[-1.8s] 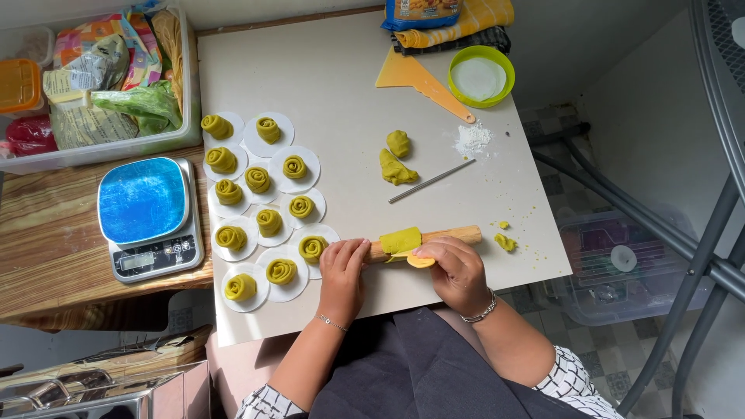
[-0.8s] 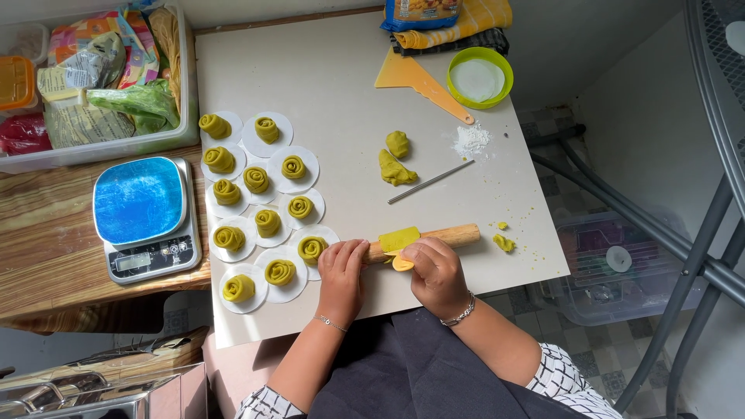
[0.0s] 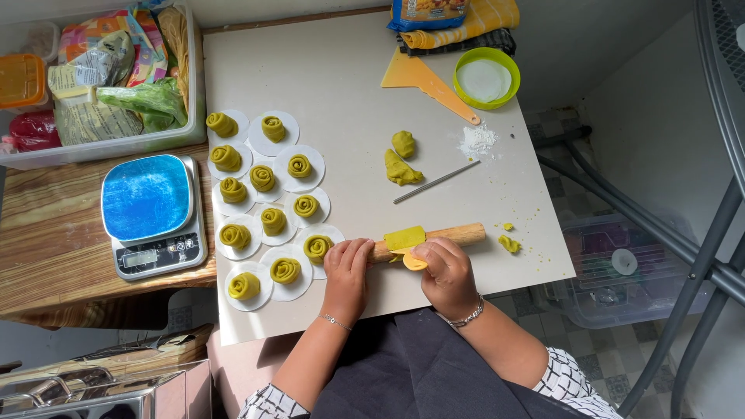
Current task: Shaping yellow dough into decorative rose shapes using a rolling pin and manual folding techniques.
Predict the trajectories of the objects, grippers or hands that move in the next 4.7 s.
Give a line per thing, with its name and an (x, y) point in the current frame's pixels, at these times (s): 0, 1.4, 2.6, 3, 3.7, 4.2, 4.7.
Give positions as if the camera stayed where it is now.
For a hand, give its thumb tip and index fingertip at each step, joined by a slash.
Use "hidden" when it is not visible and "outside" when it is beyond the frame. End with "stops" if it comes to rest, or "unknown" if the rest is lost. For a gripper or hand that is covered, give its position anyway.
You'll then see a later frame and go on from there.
small orange plastic scraper: (412, 260) (438, 246) (430, 252) (432, 256) (446, 262) (470, 237) (477, 199)
right hand: (425, 252)/(413, 256) (449, 239)/(441, 251) (441, 246)/(432, 255) (435, 251)/(431, 259) (441, 262)/(438, 267) (465, 246)/(470, 239) (474, 220)/(470, 208)

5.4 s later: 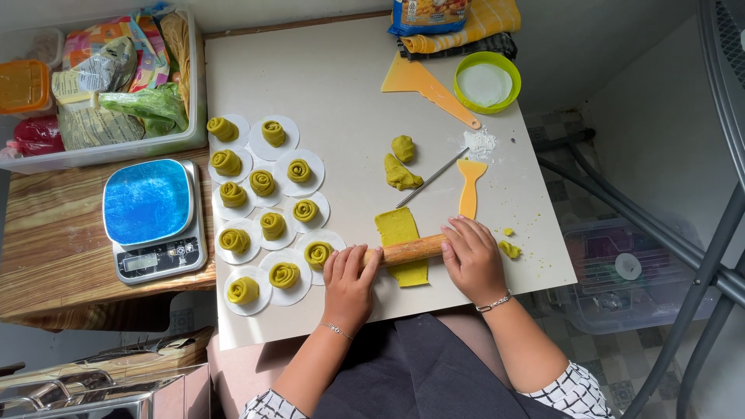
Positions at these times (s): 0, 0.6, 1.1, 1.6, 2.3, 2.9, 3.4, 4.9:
wooden rolling pin: (419, 248) (413, 239) (412, 239) (408, 214) (406, 209) (409, 230) (408, 221) (419, 243)
left hand: (367, 269)/(379, 249) (391, 260)/(372, 229) (392, 258)/(373, 223) (384, 203)/(360, 176) (382, 190)/(354, 165) (391, 241)/(363, 211) (387, 218)/(363, 193) (400, 240)/(377, 210)
right hand: (444, 243)/(442, 229) (436, 220)/(437, 195) (437, 226)/(441, 199) (426, 179)/(438, 148) (421, 168)/(436, 134) (431, 212)/(439, 182) (423, 195)/(432, 162) (442, 226)/(448, 195)

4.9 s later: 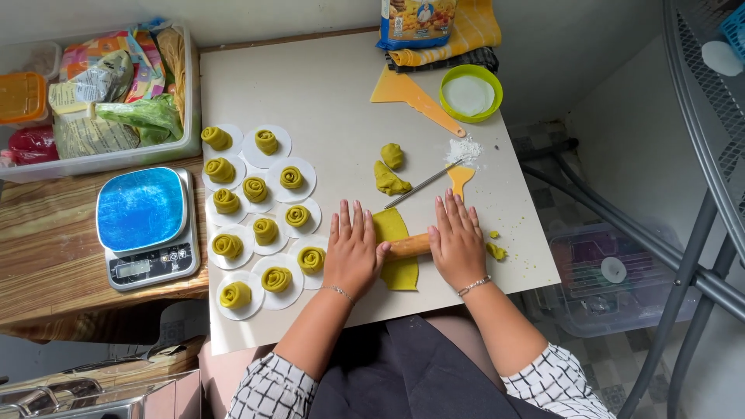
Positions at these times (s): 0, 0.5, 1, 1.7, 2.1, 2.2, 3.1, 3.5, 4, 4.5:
wooden rolling pin: (410, 246) (410, 282) (414, 267) (435, 247) (447, 248) (444, 248) (462, 222) (470, 228) stops
left hand: (391, 243)/(368, 214) (404, 328)/(393, 285) (398, 289)/(381, 253) (385, 299)/(386, 272) (404, 310)/(409, 296) (406, 311)/(409, 297) (393, 290)/(390, 263) (386, 289)/(385, 264) stops
right hand: (431, 229)/(436, 200) (451, 291)/(449, 263) (443, 266)/(435, 250) (461, 276)/(466, 251) (457, 294)/(469, 267) (450, 297)/(462, 266) (459, 264)/(477, 235) (401, 227)/(398, 208) (390, 217)/(390, 206) (392, 215)/(392, 218)

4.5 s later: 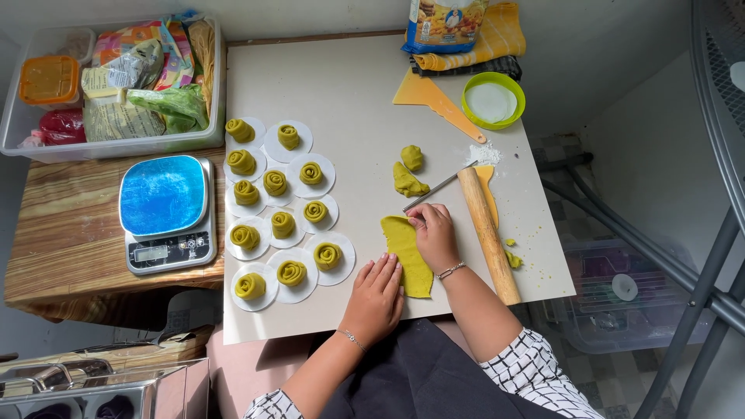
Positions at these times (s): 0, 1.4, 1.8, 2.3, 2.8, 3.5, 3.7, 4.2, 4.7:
piece of yellow dough: (406, 254) (416, 261) (418, 265) (416, 267) (418, 269) (426, 277) (422, 280) (427, 286) (425, 299)
left hand: (401, 290)/(402, 265) (399, 234)/(397, 223) (406, 241)/(403, 236) (402, 244)/(400, 237) (401, 247)/(400, 235) (409, 270)/(411, 265) (406, 264)/(405, 252) (416, 285)/(415, 279) (404, 297)/(401, 293)
right hand: (411, 216)/(411, 219) (407, 225)/(406, 224) (410, 234)/(411, 235) (414, 240)/(412, 238) (417, 245)/(413, 236) (425, 260)/(419, 247) (425, 270)/(422, 264) (430, 279)/(425, 271) (426, 303)/(425, 289)

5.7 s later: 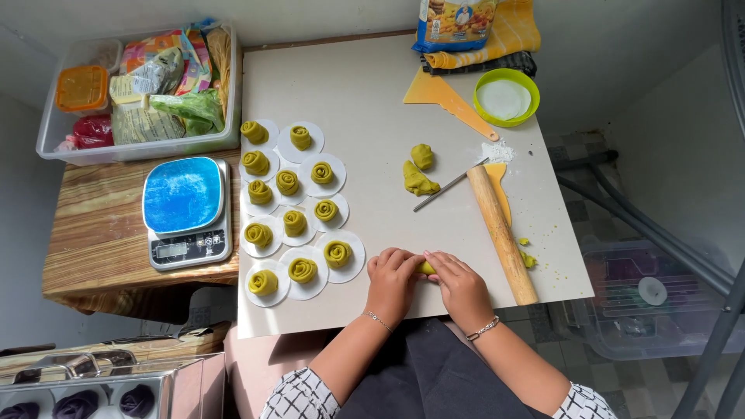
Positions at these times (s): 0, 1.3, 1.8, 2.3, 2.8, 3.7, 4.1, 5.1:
piece of yellow dough: (426, 268) (424, 240) (433, 240) (433, 245) (420, 245) (432, 252) (427, 252) (417, 243)
left hand: (423, 272)/(422, 260) (410, 258)/(408, 248) (409, 260)/(408, 250) (415, 258)/(413, 235) (427, 251)/(422, 229) (424, 261)/(432, 248) (425, 259)/(432, 245) (438, 243)/(415, 237)
right hand: (429, 275)/(423, 254) (431, 235)/(414, 232) (420, 250)/(415, 250) (422, 246)/(414, 238) (419, 264)/(407, 223) (414, 250)/(404, 240) (426, 236)/(408, 239) (460, 240)/(446, 211)

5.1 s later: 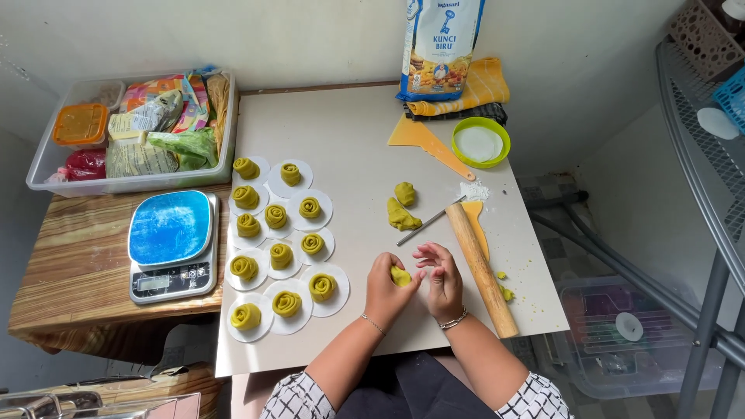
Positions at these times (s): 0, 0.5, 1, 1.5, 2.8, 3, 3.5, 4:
piece of yellow dough: (400, 276) (407, 286) (405, 287) (413, 272) (402, 265) (403, 269) (414, 263) (424, 269)
left hand: (421, 275)/(399, 269) (420, 281)/(414, 284) (418, 284)/(415, 281) (426, 268)/(425, 273) (412, 266)/(413, 265) (411, 264)/(415, 278) (411, 267)/(405, 263) (396, 278)/(395, 257)
right hand: (441, 272)/(428, 244) (438, 260)/(423, 252) (429, 272)/(406, 261) (427, 267)/(408, 249) (417, 267)/(402, 248) (413, 271)/(403, 245) (409, 269)/(410, 237) (405, 259)/(408, 261)

